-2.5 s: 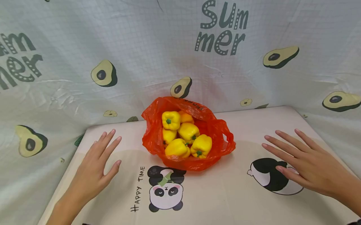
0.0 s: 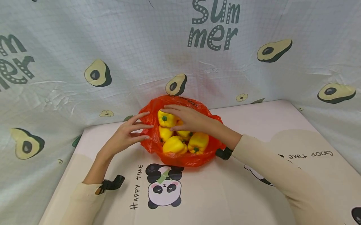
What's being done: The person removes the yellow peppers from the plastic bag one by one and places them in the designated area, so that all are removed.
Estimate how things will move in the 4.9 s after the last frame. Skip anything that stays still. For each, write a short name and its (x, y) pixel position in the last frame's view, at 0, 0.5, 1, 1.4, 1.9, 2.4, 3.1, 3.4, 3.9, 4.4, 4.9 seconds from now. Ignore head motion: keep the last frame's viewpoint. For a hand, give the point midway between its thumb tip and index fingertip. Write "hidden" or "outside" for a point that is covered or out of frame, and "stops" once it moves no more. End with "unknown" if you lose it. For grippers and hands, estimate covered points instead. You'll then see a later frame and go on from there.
yellow bell pepper: (166, 118) (166, 118) (167, 119) (169, 120) (170, 122) (169, 123) (178, 118) (183, 119) (190, 116) (195, 113) (201, 114)
right hand: (164, 121) (160, 117) (163, 119) (164, 120) (165, 124) (166, 123) (172, 120) (174, 121) (181, 119) (187, 117) (193, 117)

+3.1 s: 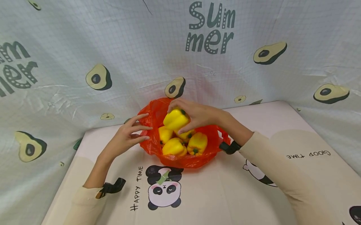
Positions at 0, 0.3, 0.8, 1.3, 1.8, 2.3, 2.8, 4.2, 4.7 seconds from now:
yellow bell pepper: (176, 120) (181, 121) (188, 117) (193, 115) (199, 115) (201, 114) (206, 113) (225, 105) (231, 107)
right hand: (171, 122) (173, 123) (180, 121) (185, 118) (191, 118) (193, 117) (198, 116) (219, 106) (226, 108)

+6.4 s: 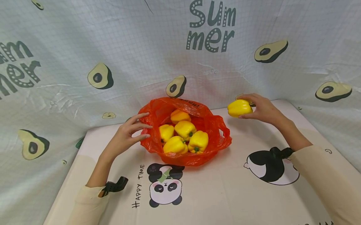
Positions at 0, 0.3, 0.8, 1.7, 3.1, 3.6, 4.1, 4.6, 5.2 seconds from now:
right hand: (237, 109) (238, 109) (239, 111) (239, 112) (238, 109) (232, 114) (225, 116) (216, 121) (207, 135)

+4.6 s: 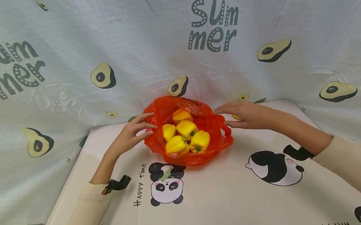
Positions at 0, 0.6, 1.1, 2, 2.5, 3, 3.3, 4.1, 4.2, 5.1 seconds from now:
yellow bell pepper: (200, 142) (200, 142) (200, 142) (200, 142) (199, 141) (198, 142) (198, 141) (195, 143) (195, 143) (195, 134)
right hand: (217, 121) (208, 135) (204, 140) (197, 139) (195, 141) (195, 143) (196, 141) (193, 141) (193, 141) (194, 132)

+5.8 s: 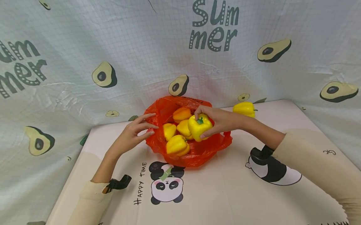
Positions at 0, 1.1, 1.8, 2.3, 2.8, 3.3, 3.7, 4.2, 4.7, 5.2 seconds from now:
yellow bell pepper: (200, 127) (201, 124) (198, 125) (199, 121) (200, 121) (201, 120) (208, 118) (220, 112) (230, 108) (238, 105)
right hand: (196, 128) (199, 124) (203, 124) (203, 119) (202, 120) (204, 119) (211, 117) (223, 112) (234, 107) (242, 105)

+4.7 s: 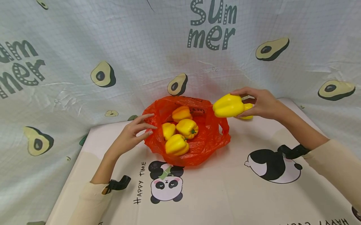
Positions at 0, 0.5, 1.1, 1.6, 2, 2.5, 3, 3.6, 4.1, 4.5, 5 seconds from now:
yellow bell pepper: (228, 106) (237, 104) (245, 103) (247, 101) (253, 98) (260, 99) (270, 100) (269, 108) stops
right hand: (233, 106) (241, 104) (248, 103) (251, 102) (257, 98) (263, 99) (272, 99) (271, 108) (270, 108) unknown

